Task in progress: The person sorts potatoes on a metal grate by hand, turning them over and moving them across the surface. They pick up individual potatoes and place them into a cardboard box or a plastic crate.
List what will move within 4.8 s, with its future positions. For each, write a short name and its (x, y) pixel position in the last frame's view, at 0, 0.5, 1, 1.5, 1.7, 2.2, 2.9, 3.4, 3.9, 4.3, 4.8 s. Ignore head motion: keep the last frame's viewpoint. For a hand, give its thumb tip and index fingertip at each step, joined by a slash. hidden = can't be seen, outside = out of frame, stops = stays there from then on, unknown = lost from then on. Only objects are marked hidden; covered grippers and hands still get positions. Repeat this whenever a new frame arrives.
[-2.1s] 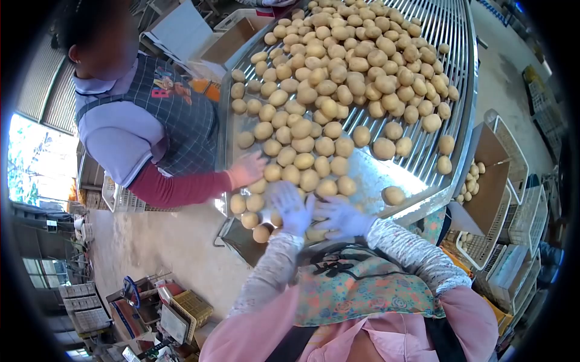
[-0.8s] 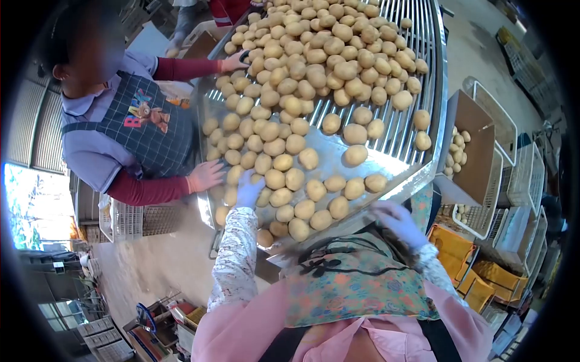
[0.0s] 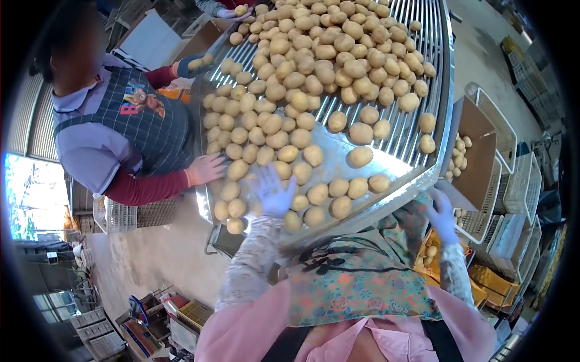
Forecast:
round tan potato: (361, 133) (361, 133) (361, 133) (354, 141) (352, 163) hidden hidden hidden hidden hidden hidden
left hand: (294, 182)/(275, 163) (284, 213)/(270, 193) (308, 222)/(301, 197) (326, 194)/(320, 169) (272, 158)/(255, 143) (344, 200)/(338, 172) (275, 194)/(258, 177) (303, 194)/(293, 168) (326, 156)/(309, 131) (308, 219)/(301, 196) (326, 153)/(318, 135)
right hand: (425, 206)/(429, 190) (423, 210)/(421, 206) (343, 207)/(339, 174) (348, 131)/(353, 121) (345, 170)/(347, 157) (417, 195)/(417, 179) (362, 182)/(361, 158) (349, 89)/(345, 75) (323, 87)/(328, 83) (383, 136)/(382, 121) (365, 190)/(366, 165)

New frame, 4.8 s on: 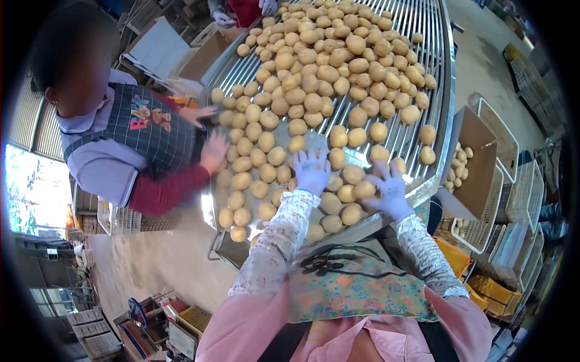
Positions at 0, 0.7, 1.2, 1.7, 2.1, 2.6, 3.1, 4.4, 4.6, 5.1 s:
small oval yellow potato: (427, 155) (427, 155) (427, 155) (427, 155) (427, 155) (427, 155) (427, 155) (455, 151) hidden hidden
left hand: (328, 166)/(320, 148) (312, 160)/(306, 146) (372, 196)/(368, 172) (334, 218)/(329, 193) (297, 231)/(280, 211) (311, 185)/(284, 170) (287, 212)/(269, 195) (298, 237)/(288, 213) (305, 210)/(288, 191) (314, 225)/(301, 203)
right hand: (365, 202)/(366, 178) (351, 154)/(348, 137) (410, 175)/(389, 173) (429, 155)/(428, 145) (372, 143)/(374, 124) (395, 158)/(400, 139) (453, 155)/(464, 140) (442, 151)/(450, 139) (439, 139)/(450, 119) (391, 124)/(395, 113)

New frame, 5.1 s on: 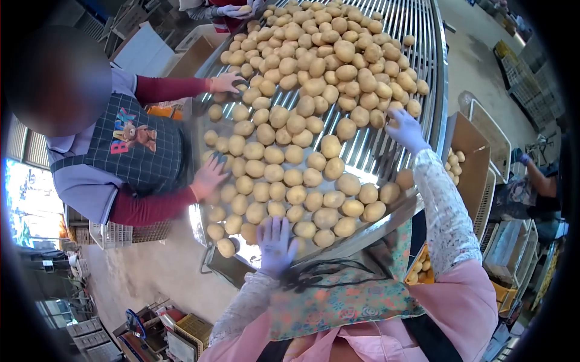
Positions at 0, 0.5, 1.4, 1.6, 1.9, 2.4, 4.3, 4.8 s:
small yellow potato: hidden (373, 163) (376, 147) (414, 156) hidden hidden hidden hidden
left hand: (303, 242)/(290, 220) (330, 231)/(321, 206) (338, 224)/(326, 199) (333, 212)/(323, 187) (319, 143)/(311, 125) (346, 180)/(336, 162) (360, 220)/(362, 199) (283, 222)/(274, 204)
right hand: (381, 135)/(385, 123) (373, 171)/(373, 156) (376, 155)/(373, 142) (405, 158)/(411, 144) (422, 178)/(430, 161) (358, 200)/(353, 188) (363, 225)/(359, 207) (418, 189)/(426, 176)

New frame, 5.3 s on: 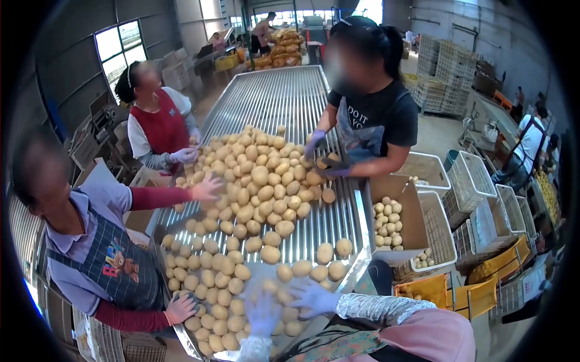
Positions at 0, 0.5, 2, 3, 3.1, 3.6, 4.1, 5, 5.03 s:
large tan potato: hidden hidden (296, 299) (303, 310) (301, 308) (295, 313) (298, 307) (302, 296) (304, 294)
left hand: (277, 308)/(267, 294) (248, 346)/(241, 336) (257, 317)/(237, 310) (257, 320)/(238, 312) (260, 319)/(241, 309) (307, 323)/(294, 307) (311, 328)/(301, 314) (304, 318)/(280, 300) (299, 322)/(277, 305)
right hand: (301, 315)/(285, 303) (287, 336)/(267, 335) (300, 294)/(289, 290) (300, 306)/(292, 301) (298, 300)/(291, 302) (295, 310)/(288, 303) (295, 326)/(305, 319) (297, 304)/(293, 290) (300, 302)/(297, 287)

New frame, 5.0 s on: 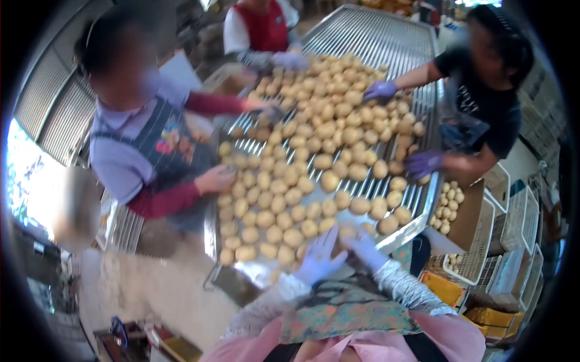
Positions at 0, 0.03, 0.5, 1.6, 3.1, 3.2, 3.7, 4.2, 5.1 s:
large tan potato: (349, 233) (351, 233) (334, 243) (334, 243) hidden hidden hidden hidden hidden
left hand: (340, 257)/(328, 228) (333, 259)/(322, 232) (286, 245)/(266, 231) (283, 250)/(266, 237) (293, 246)/(271, 235) (293, 246)/(272, 235) unknown
right hand: (342, 239)/(344, 223) (346, 239)/(348, 222) (344, 239)/(337, 231) (350, 247)/(353, 226) (313, 270)/(305, 252) (312, 271)/(305, 252) (312, 270)/(304, 252) (310, 271)/(301, 256) (310, 271)/(301, 256)

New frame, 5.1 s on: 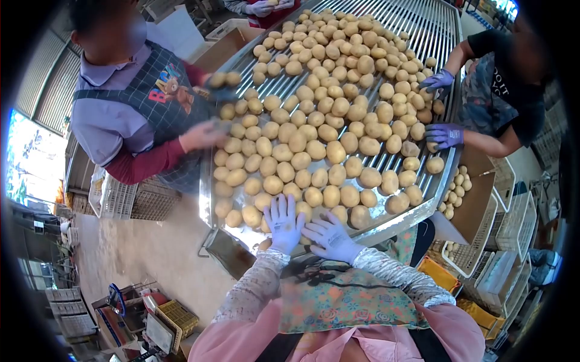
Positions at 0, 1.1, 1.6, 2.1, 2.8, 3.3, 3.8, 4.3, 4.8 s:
left hand: (302, 215)/(290, 195) (304, 216)/(290, 196) (306, 214)/(289, 195) (311, 213)/(292, 193) (310, 224)/(305, 201) (288, 236)/(274, 216) (289, 225)/(276, 205) (276, 218)/(263, 201) (294, 210)/(274, 191)
right hand: (313, 246)/(305, 229) (368, 188)/(373, 171) (381, 164)/(393, 145) (340, 235)/(337, 211) (343, 228)/(341, 208) (320, 242)/(312, 231) (329, 234)/(319, 222) (322, 231)/(313, 213) (349, 203)/(353, 177)

